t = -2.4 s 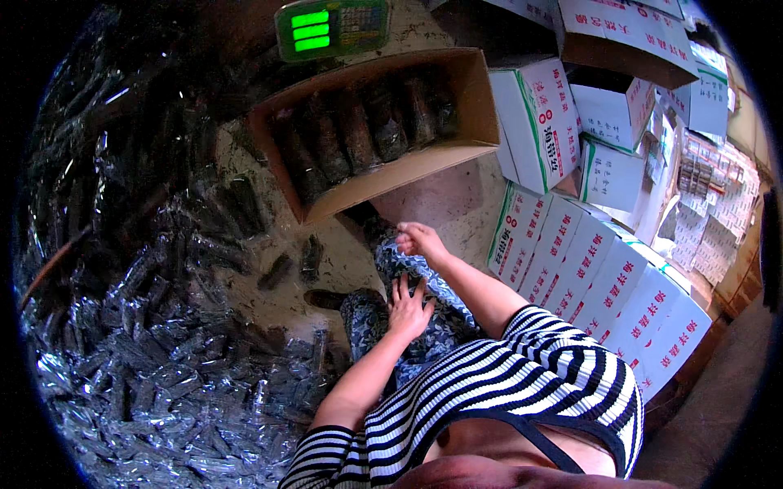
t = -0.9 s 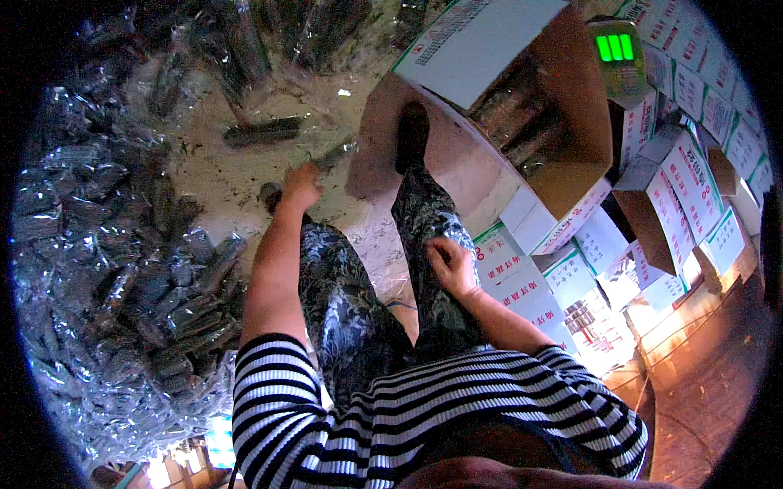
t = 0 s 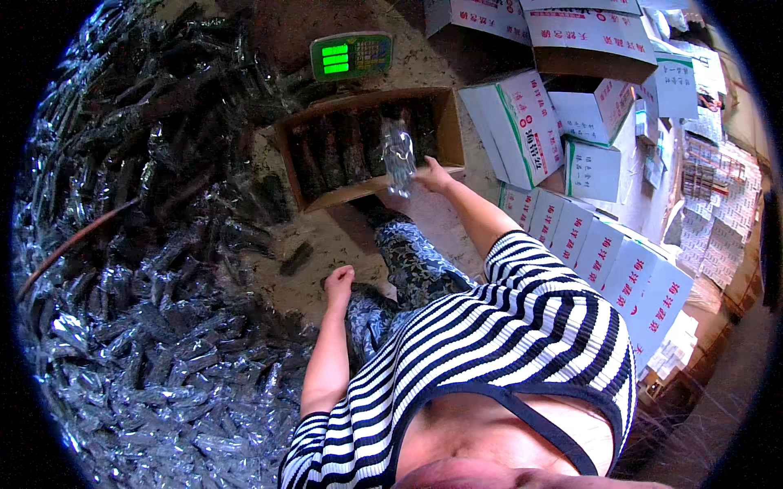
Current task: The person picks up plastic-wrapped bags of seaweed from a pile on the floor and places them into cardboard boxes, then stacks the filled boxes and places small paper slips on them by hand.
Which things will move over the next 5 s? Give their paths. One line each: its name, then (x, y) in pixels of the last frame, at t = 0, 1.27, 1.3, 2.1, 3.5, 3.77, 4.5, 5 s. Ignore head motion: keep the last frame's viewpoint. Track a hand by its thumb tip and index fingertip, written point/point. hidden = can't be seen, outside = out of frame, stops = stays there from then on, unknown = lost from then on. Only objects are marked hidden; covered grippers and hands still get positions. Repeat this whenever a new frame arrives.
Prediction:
white printed cardboard box: (369, 144) (389, 183) (396, 188) (673, 408) (649, 322) (641, 310) (655, 303) (660, 323)
left hand: (352, 270)/(351, 268) (280, 210)/(270, 214) (283, 206)/(273, 209) (742, 341)/(744, 327) (682, 263)/(674, 261) (669, 270)/(662, 265) (684, 286)/(678, 280) (692, 289)/(684, 285)
right hand: (411, 181)/(419, 163) (488, 208)/(485, 208) (495, 218)/(492, 217) (624, 466)/(620, 465) (601, 401)/(600, 392) (590, 384)/(588, 374) (641, 388)/(644, 380) (647, 346)/(656, 336)

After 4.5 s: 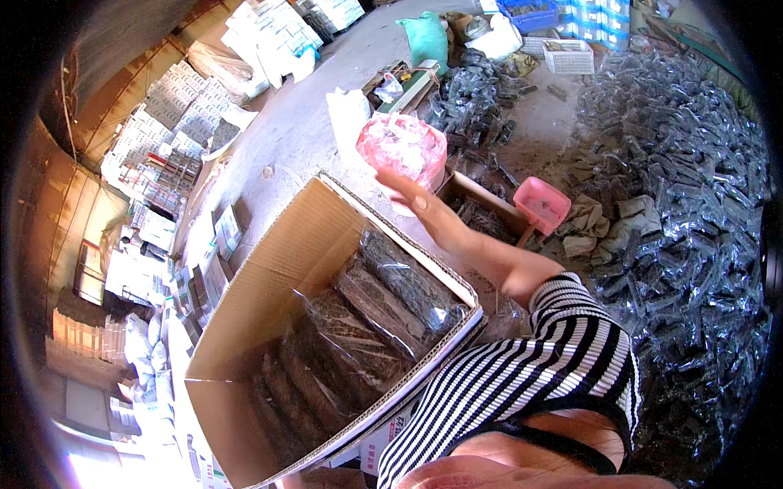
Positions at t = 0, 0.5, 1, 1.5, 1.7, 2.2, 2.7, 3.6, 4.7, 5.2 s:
white printed cardboard box: (330, 336) (336, 343) (332, 367) (344, 395) (342, 380) (326, 362) (335, 361) (302, 446) hidden hidden
white printed cardboard box: (348, 411) (348, 411) (348, 411) (348, 411) (348, 411) (342, 413) (341, 410) outside outside (491, 487)
left hand: (306, 435)/(309, 421) (296, 447)/(300, 427) (255, 463)/(253, 455) (424, 484)/(427, 485) (463, 475)/(463, 476) (364, 417)/(350, 412) (355, 417)/(354, 415) outside (641, 433)/(642, 432) (621, 416)/(620, 411)
right hand: (409, 220)/(381, 197) (382, 340)/(347, 324) (474, 201)/(442, 194) (340, 480)/(320, 453) (347, 473)/(346, 429) (353, 473)/(362, 437) (370, 471)/(375, 428) (375, 483)/(346, 479) outside outside

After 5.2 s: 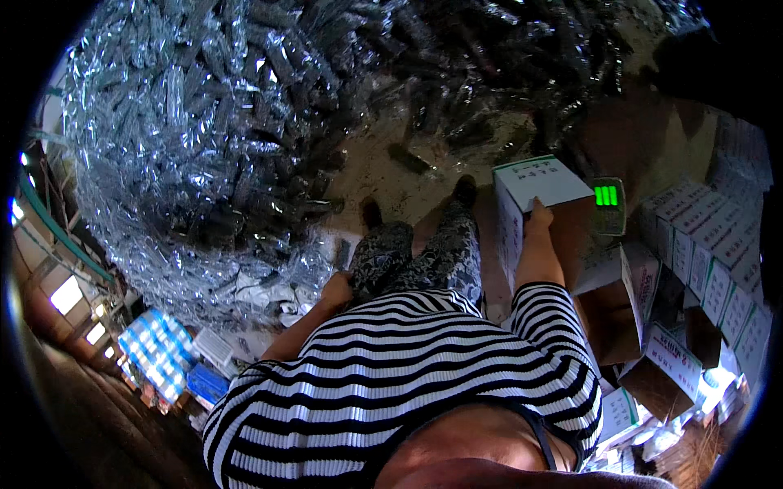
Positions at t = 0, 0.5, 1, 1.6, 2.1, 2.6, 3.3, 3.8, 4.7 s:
white printed cardboard box: (544, 220) (532, 209) stops
bunch of plastic-wrapped seaweed bags: hidden hidden (278, 220) (272, 186) (370, 190) (374, 198) (372, 198) (385, 195) (381, 186)
left hand: (349, 283)/(349, 282) (315, 243)/(313, 247) (287, 219)/(282, 227) (270, 201)/(262, 189) (373, 220)/(359, 192) (274, 221)/(262, 225) (313, 222)/(302, 219) (317, 217)/(312, 218) (311, 223)/(300, 206)
right hand: (535, 195)/(536, 206) (439, 205)/(440, 201) (388, 229)/(388, 228) (378, 219)/(379, 222) (377, 210)/(379, 213) (384, 220)/(386, 218) (385, 215)/(387, 211) (401, 212)/(398, 211) (397, 198)/(395, 197)

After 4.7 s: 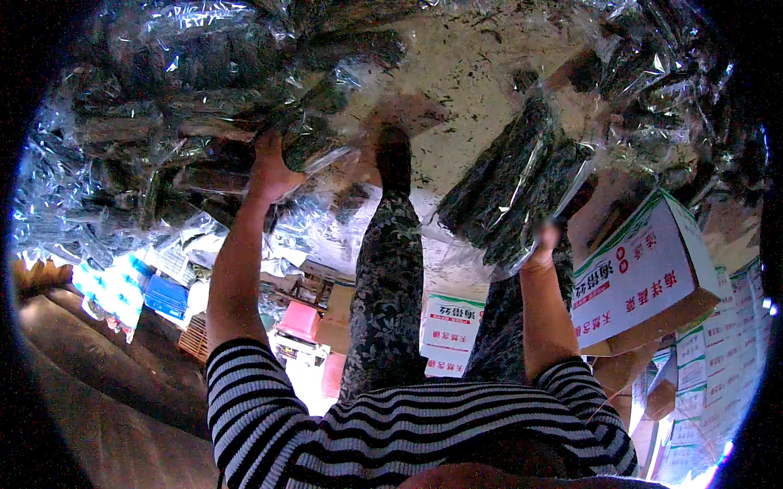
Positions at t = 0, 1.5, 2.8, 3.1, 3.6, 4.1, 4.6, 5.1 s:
white printed cardboard box: (642, 275) (642, 275) (654, 281) (656, 285) (627, 281) (636, 279) stops
bunch of plastic-wrapped seaweed bags: (516, 186) (570, 257) (681, 239) stops
bunch of plastic-wrapped seaweed bags: hidden hidden hidden hidden (225, 175) (237, 176) (392, 187) (475, 204)
left hand: (310, 174)/(288, 132) (538, 310)/(531, 216) (581, 298)/(595, 284) (477, 235)/(485, 220) (234, 174)/(230, 182) (264, 176)/(255, 173) (411, 226)/(406, 196) (273, 132)/(280, 132)
right hand: (539, 230)/(519, 202) (564, 329)/(573, 252) (643, 279)/(639, 259) (605, 319)/(613, 308) (591, 341)/(602, 336) (477, 230)/(476, 216) (445, 227)/(456, 199) (478, 237)/(475, 213)

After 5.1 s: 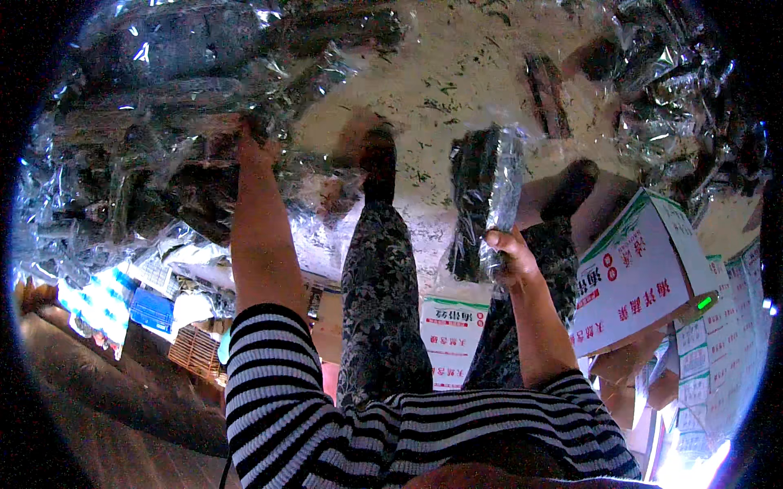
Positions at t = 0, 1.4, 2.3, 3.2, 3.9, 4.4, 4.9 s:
bunch of plastic-wrapped seaweed bags: (486, 202) (501, 191) (537, 188) (574, 194) (670, 345) (623, 316) (614, 279)
left hand: (262, 118)/(269, 118) (351, 92)/(305, 83) (331, 106)/(313, 104) (492, 103)/(447, 70) (667, 388)/(692, 337) (631, 326)/(634, 299) (554, 315)/(565, 301)
right hand: (490, 237)/(484, 212) (513, 227)/(502, 222) (552, 223)/(532, 210) (563, 239)/(557, 200) (643, 388)/(655, 332) (622, 328)/(616, 317) (611, 315)/(613, 315)

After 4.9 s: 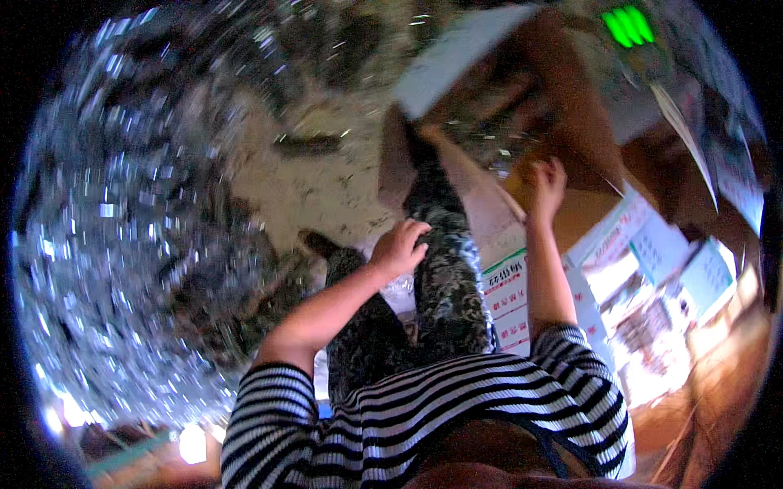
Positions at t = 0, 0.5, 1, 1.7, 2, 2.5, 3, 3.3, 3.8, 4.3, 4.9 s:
bunch of plastic-wrapped seaweed bags: hidden hidden (285, 221) (285, 195) (336, 227) (338, 218) (329, 218) (335, 193) (335, 264) (541, 222) (554, 192)
left hand: (422, 248)/(424, 230) (283, 244)/(269, 246) (280, 234)/(264, 224) (283, 219)/(264, 210) (312, 250)/(301, 237) (277, 254)/(264, 243) (247, 209)/(222, 197) (273, 216)/(258, 208) (319, 332)/(301, 278) (548, 247)/(532, 225) (346, 289)/(333, 260)
right hand: (536, 171)/(550, 164) (322, 270)/(316, 254) (325, 254)/(326, 246) (323, 240)/(321, 218) (312, 261)/(316, 227) (311, 250)/(319, 224) (303, 245)/(311, 221) (308, 223)/(321, 196) (351, 318)/(367, 255) (571, 265)/(553, 253) (434, 300)/(439, 284)

